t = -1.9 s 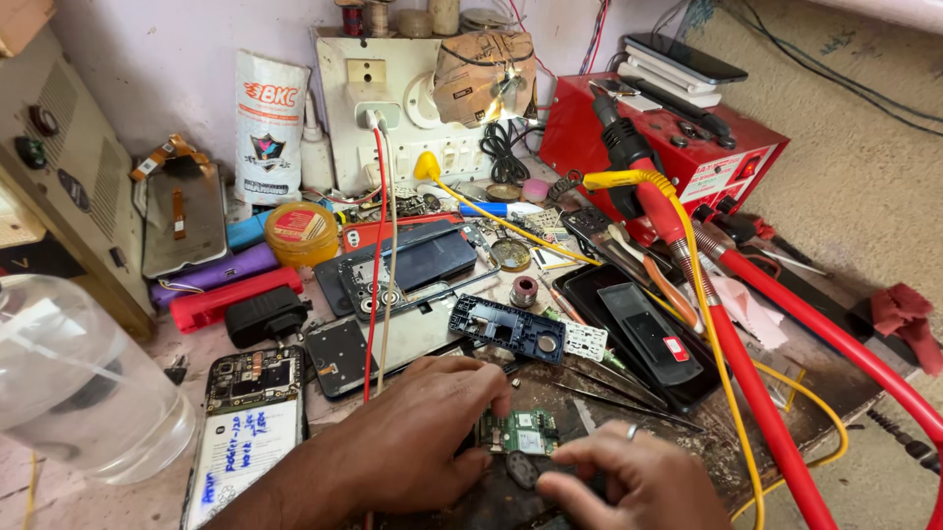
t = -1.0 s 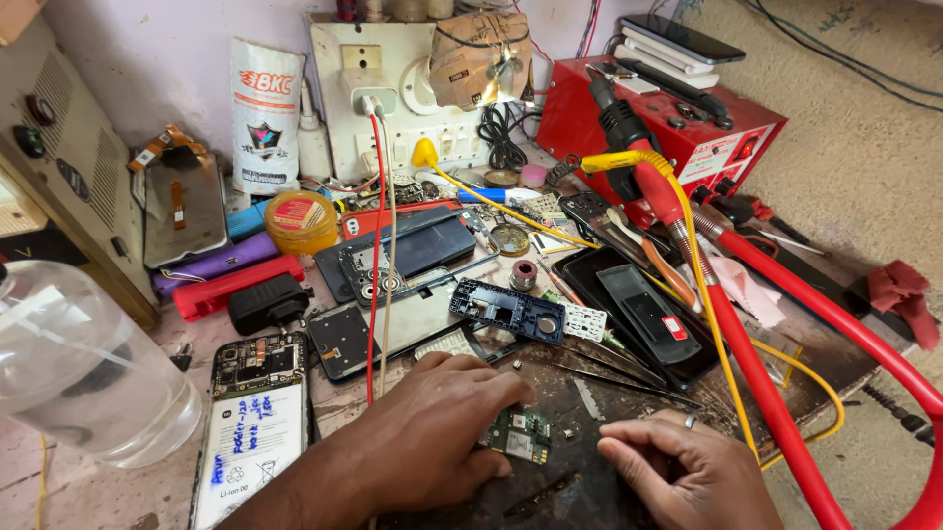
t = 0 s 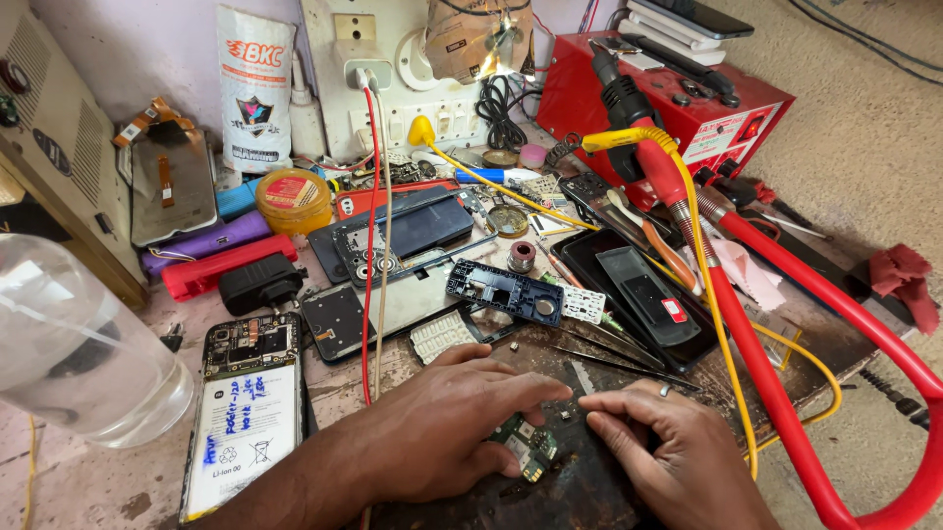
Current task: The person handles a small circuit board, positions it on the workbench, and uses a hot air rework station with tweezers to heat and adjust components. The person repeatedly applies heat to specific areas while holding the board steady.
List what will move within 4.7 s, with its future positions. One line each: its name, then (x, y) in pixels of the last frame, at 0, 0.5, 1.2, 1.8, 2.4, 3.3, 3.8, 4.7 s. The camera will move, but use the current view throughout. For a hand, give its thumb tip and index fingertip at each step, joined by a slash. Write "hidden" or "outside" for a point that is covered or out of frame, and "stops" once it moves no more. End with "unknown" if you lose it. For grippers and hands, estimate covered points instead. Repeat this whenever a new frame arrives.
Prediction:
small green phone circuit board: (522, 442) (524, 359) (492, 328) (488, 315) (498, 316) (577, 479) (563, 452) (571, 451)
left hand: (514, 476)/(566, 393) (510, 382)/(541, 317) (472, 301)/(509, 267) (498, 345)/(492, 291) (495, 353)/(491, 269) (557, 468)/(576, 432) (536, 463)/(496, 329) (509, 429)/(525, 393)
right hand: (591, 420)/(589, 397) (581, 407)/(576, 380) (486, 385)/(507, 325) (553, 349)/(553, 339) (564, 418)/(576, 403) (592, 409)/(588, 387) (564, 499)/(593, 459) (566, 489)/(597, 439)

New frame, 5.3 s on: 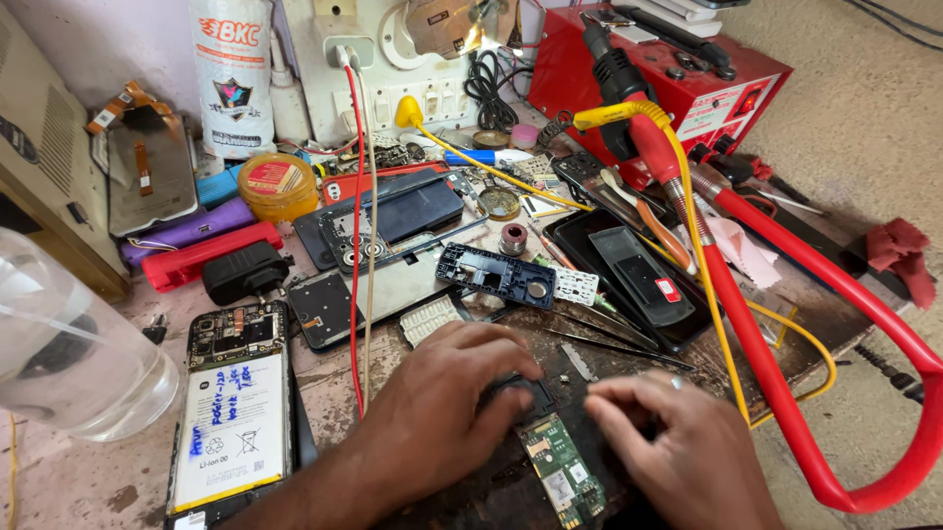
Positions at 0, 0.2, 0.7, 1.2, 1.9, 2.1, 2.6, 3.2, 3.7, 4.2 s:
small green phone circuit board: (556, 459) (561, 476) (557, 483) (570, 492) (565, 469) (562, 490) (571, 495) (578, 510) (574, 520) (578, 523)
left hand: (526, 409)/(526, 385) outside/(570, 453) outside/(571, 457) outside/(586, 443) (542, 505)/(560, 430) (543, 484)/(580, 434) outside/(582, 462) (548, 514)/(588, 477) (552, 494)/(602, 437) outside/(581, 489)
right hand: (586, 418)/(594, 400) (580, 388)/(574, 362) (568, 389)/(571, 372) (587, 388)/(584, 380) (587, 401)/(583, 376) (578, 418)/(567, 390) (597, 434)/(584, 413) (625, 519)/(612, 499) outside/(618, 524) outside

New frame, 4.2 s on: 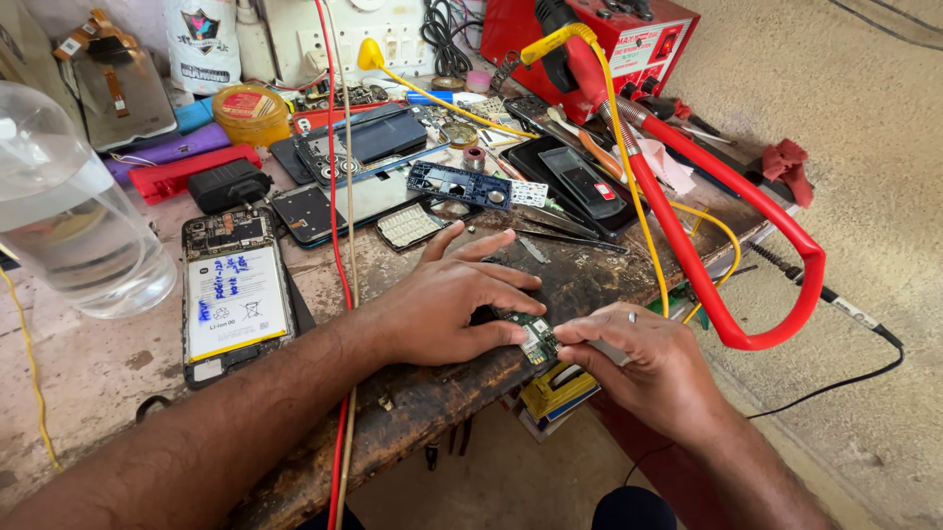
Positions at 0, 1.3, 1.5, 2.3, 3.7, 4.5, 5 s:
left hand: (522, 345)/(536, 317) (523, 346)/(539, 319) (524, 347)/(540, 319) (524, 346)/(542, 313) (532, 326)/(531, 250) (483, 308)/(520, 241) (503, 311)/(522, 265)
right hand: (568, 356)/(565, 334) (565, 363)/(569, 340) (566, 362)/(569, 340) (566, 363)/(564, 341) (574, 356)/(573, 331) (590, 258)/(585, 235) (578, 249)/(568, 228)

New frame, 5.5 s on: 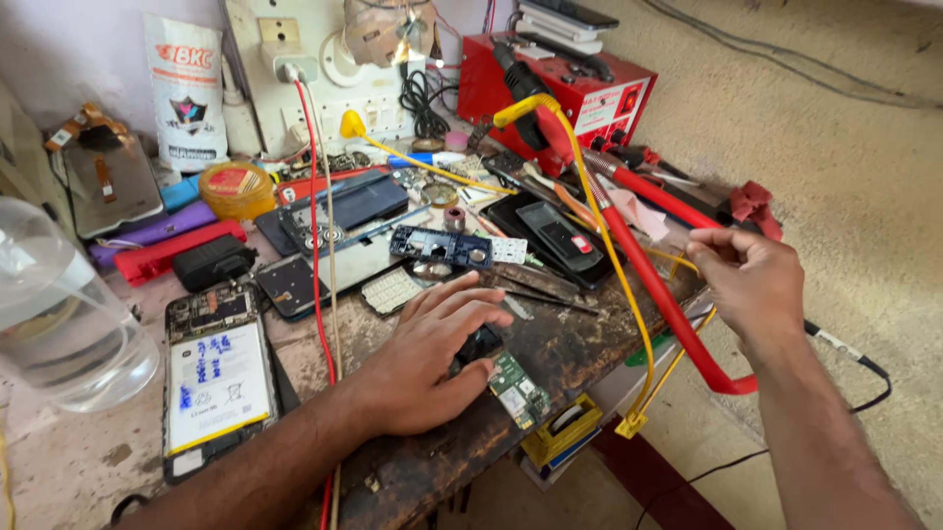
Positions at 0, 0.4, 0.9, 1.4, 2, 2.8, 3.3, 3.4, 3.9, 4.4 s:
dark blue keypad phone frame: (441, 247) (441, 247) (439, 242) (464, 208) (422, 249) (427, 265) (405, 272) (405, 270) (422, 267) (422, 266)
left hand: (485, 367)/(501, 323) (469, 304)/(459, 316) (529, 407)/(474, 395) (526, 391)/(474, 386) (488, 307)/(443, 248) (496, 313)/(429, 251) (502, 315)/(432, 247) (498, 314)/(434, 244) (503, 317)/(434, 249) (504, 319)/(437, 251)
right hand: (695, 246)/(696, 238) (625, 259)/(621, 247) (484, 273)/(480, 228) (502, 225)/(499, 194) (477, 240)/(463, 224) (391, 186)/(378, 179) (330, 160)/(340, 151) (329, 158)/(345, 150) (371, 116)/(367, 112) (353, 136)/(361, 142)

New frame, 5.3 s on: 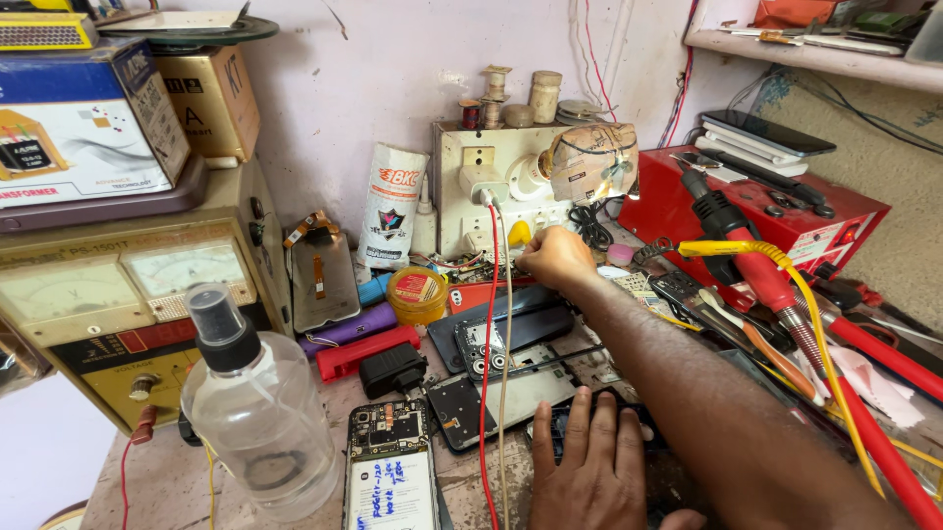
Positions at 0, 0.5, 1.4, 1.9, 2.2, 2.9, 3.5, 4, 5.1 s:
dark blue keypad phone frame: (597, 427) (602, 431) (605, 445) stops
left hand: (700, 520)/(615, 408) (687, 506)/(613, 407) outside outside outside outside outside outside outside
right hand: (521, 267)/(527, 264) (542, 269)/(557, 284) outside outside outside outside outside outside outside

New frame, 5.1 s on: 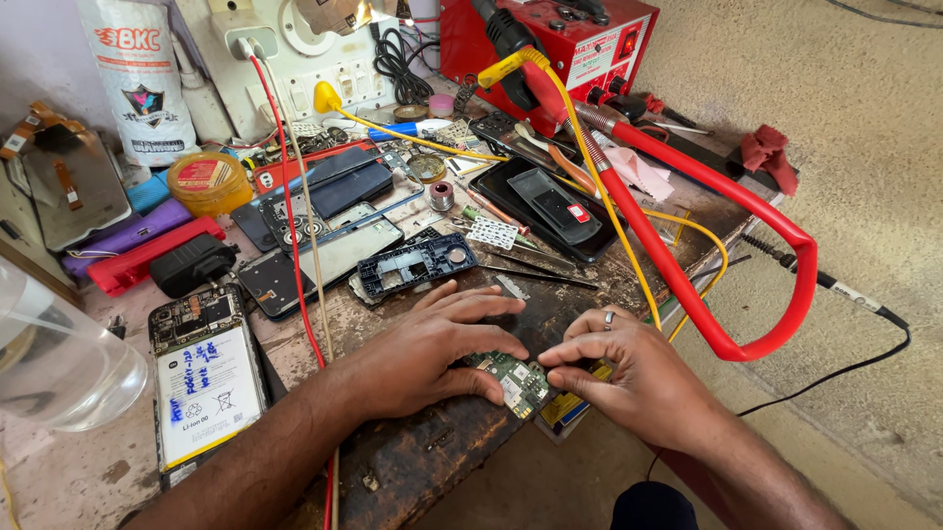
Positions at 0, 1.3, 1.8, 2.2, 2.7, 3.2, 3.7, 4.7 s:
small maroon solder wire spool: (441, 196) (441, 196) (441, 196) (441, 196) (446, 198) (493, 325) (499, 345) (508, 347)
left hand: (501, 407)/(522, 357) (504, 405)/(529, 353) (490, 420)/(515, 304) (498, 374)/(498, 305) (459, 327)/(467, 306) (449, 331)/(467, 298) (464, 340)/(485, 324) (499, 418)/(502, 275)
right hand: (551, 386)/(545, 364) (554, 384)/(539, 363) (556, 377)/(545, 354) (523, 292)/(515, 277) (429, 194)/(439, 184) (507, 348)/(503, 329) (510, 373)/(507, 342) (558, 381)/(543, 365)

